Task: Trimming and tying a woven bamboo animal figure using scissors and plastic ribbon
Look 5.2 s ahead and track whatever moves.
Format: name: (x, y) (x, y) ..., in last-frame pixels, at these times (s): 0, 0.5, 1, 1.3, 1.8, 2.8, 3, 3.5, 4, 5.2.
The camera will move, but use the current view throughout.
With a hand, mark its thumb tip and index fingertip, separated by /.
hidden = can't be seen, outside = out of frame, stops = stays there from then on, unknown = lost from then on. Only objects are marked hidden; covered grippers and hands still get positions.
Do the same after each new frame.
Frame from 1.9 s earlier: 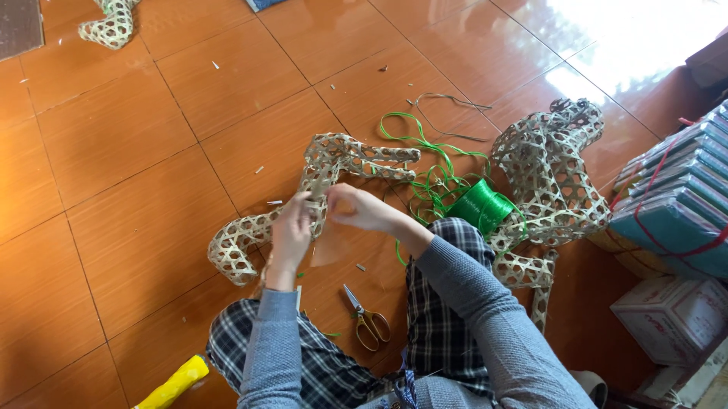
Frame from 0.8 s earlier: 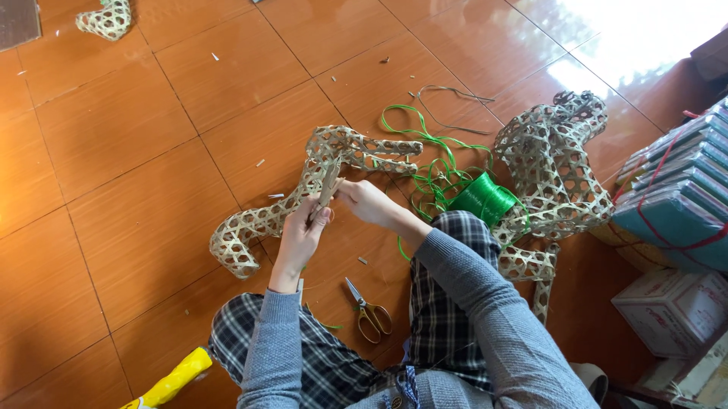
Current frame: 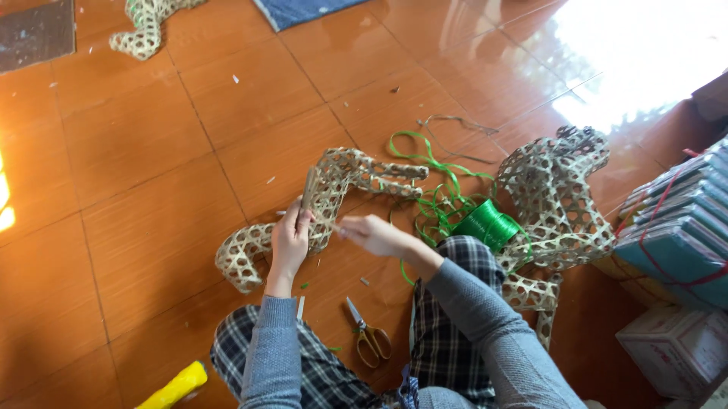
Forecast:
narrow woven bamboo piece: (303, 223) (309, 254) (298, 260) (322, 238) (326, 258) (294, 257) (294, 257) (315, 236) (319, 241) (320, 248)
left hand: (308, 211)/(308, 199) (341, 231)/(348, 202) (334, 235)/(334, 242) (323, 214)/(337, 235) (347, 221)/(341, 257) (338, 224)/(341, 211) (338, 221)/(341, 209) (325, 218)/(329, 209) (330, 220)/(336, 213) (325, 220)/(333, 218)
right hand: (340, 230)/(340, 235) (340, 224)/(354, 239) (339, 207)/(338, 240) (346, 220)/(348, 224) (351, 230)/(345, 236) (342, 223)/(351, 238) (340, 220)/(346, 238) (343, 212)/(335, 233) (342, 219)/(338, 237) (340, 227)/(340, 244)

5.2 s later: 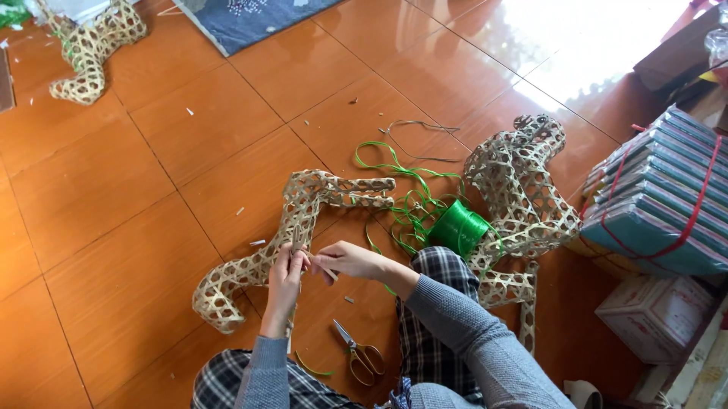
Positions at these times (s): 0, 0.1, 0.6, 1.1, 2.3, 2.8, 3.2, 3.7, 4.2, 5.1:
narrow woven bamboo piece: (295, 282) (296, 277) (296, 281) (296, 280) (294, 277) (299, 276) (294, 278) (294, 279) (295, 279) (309, 286)
left hand: (297, 252)/(305, 248) (298, 251)/(306, 249) (299, 251)/(309, 252) (297, 251)/(307, 249) (307, 256)/(308, 240) (312, 254)/(311, 235) (300, 251)/(301, 233) (297, 248)/(291, 231) (302, 244)/(295, 227) (302, 239)/(297, 229)
right hand: (312, 258)/(314, 275) (313, 259)/(314, 276) (315, 259)/(318, 275) (314, 261)/(317, 279) (313, 247)/(318, 252) (326, 240)/(328, 242) (314, 242)/(317, 247) (308, 251)/(310, 256) (306, 253)/(316, 260) (306, 266)/(312, 257)

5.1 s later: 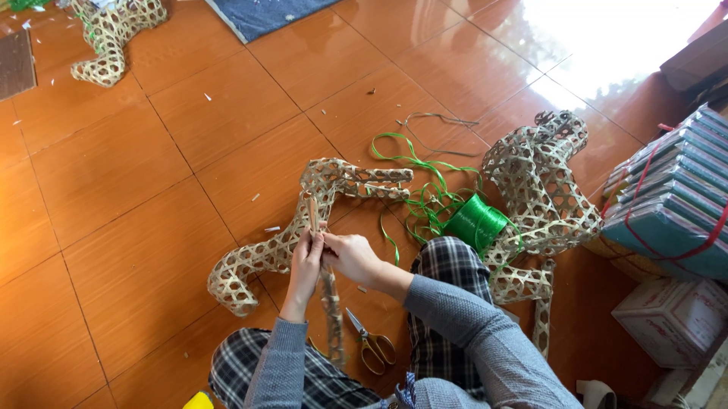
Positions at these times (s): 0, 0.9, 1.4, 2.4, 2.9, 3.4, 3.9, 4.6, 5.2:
left hand: (322, 231)/(315, 220) (319, 236)/(327, 228) (321, 236)/(327, 227) (321, 237)/(326, 227) (319, 238)/(327, 229) (319, 237)/(325, 228) (319, 237)/(322, 233) stops

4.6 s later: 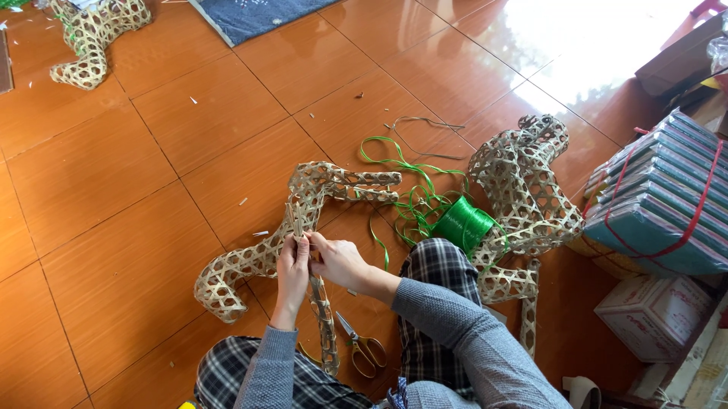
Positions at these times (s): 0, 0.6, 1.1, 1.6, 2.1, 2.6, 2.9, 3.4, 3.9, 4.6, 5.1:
narrow woven bamboo piece: (317, 289) (320, 291) (323, 291) (324, 287) (323, 276) (317, 275) (296, 265) (299, 254) (310, 250) (273, 245) (273, 240)
green plastic ribbon: (417, 207) (417, 207) (417, 207) (417, 207) (417, 207) (417, 207) (417, 207) (417, 207) (417, 207) (417, 207) (383, 266)
left hand: (305, 239)/(312, 240) (303, 237)/(313, 240) (299, 235)/(312, 240) (304, 235)/(292, 215) (313, 240)/(305, 225) (309, 241)/(315, 240) (287, 236)/(293, 234) (295, 239)/(297, 230) (308, 249)/(314, 235) (270, 254)/(274, 239) (270, 246)/(272, 229)
right hand: (312, 266)/(314, 247) (306, 275)/(317, 262) (305, 275)/(313, 262) (304, 269)/(308, 255) (315, 257)/(311, 235) (310, 263)/(309, 222) (305, 250)/(303, 233) (309, 245)/(309, 235) (313, 239)/(311, 239) (365, 273)/(383, 246) (327, 294)/(328, 294)

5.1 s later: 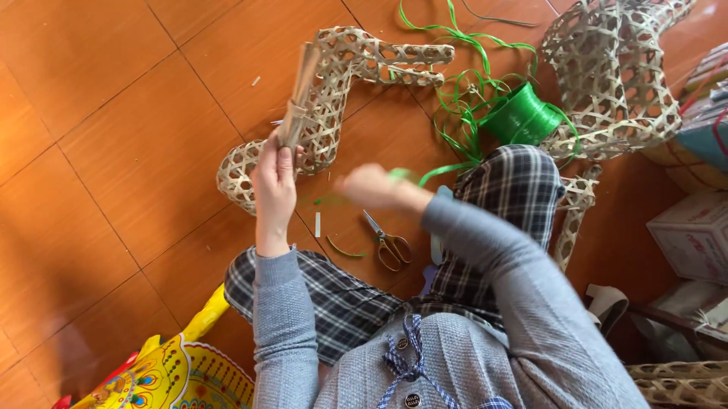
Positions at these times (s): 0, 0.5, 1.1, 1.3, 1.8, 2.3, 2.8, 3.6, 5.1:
narrow woven bamboo piece: (289, 139) (298, 137) (295, 150) (290, 153) (284, 144) (303, 141) (321, 159) (354, 171) (307, 176)
green plastic ribbon: (423, 178) (464, 106) (455, 101) (443, 121) (433, 107) (401, 78) (366, 142) (362, 132) (341, 161)
left hand: (285, 147)/(286, 125) (296, 148)/(298, 125) (291, 166)/(286, 147) (291, 161)/(286, 142) (291, 136)/(286, 111) (310, 144)/(310, 123) (317, 141)/(335, 137) (360, 166)/(352, 130) (337, 149)/(343, 132)
right hand: (353, 196)/(354, 195) (444, 90)/(461, 91) (437, 119)/(432, 112) (429, 150)/(433, 134) (450, 84)/(451, 87) (394, 47)/(393, 45) (378, 121)/(376, 118) (351, 102)/(352, 101) (368, 156)/(366, 154)

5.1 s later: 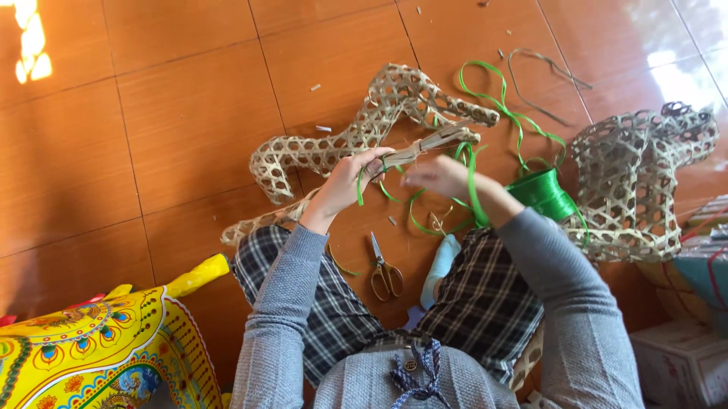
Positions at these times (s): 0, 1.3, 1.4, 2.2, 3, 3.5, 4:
narrow woven bamboo piece: (347, 180) (389, 209) (387, 211) (401, 215) (399, 219) (392, 217) (386, 217)
green plastic ribbon: (400, 170) (409, 183) (409, 186) (414, 194) (401, 193) (389, 184) (389, 192)
left hand: (382, 165)/(394, 152) (403, 177)/(398, 185) (401, 169)/(403, 172) (402, 186)/(404, 184) (395, 189)/(396, 191) (383, 183)/(382, 187) (386, 197)/(372, 197)
right hand: (403, 183)/(401, 181) (401, 164)/(404, 164) (401, 165)/(403, 164) (381, 174)/(378, 173) (394, 174)/(390, 176) (403, 178)/(400, 180) (404, 192)/(402, 194)

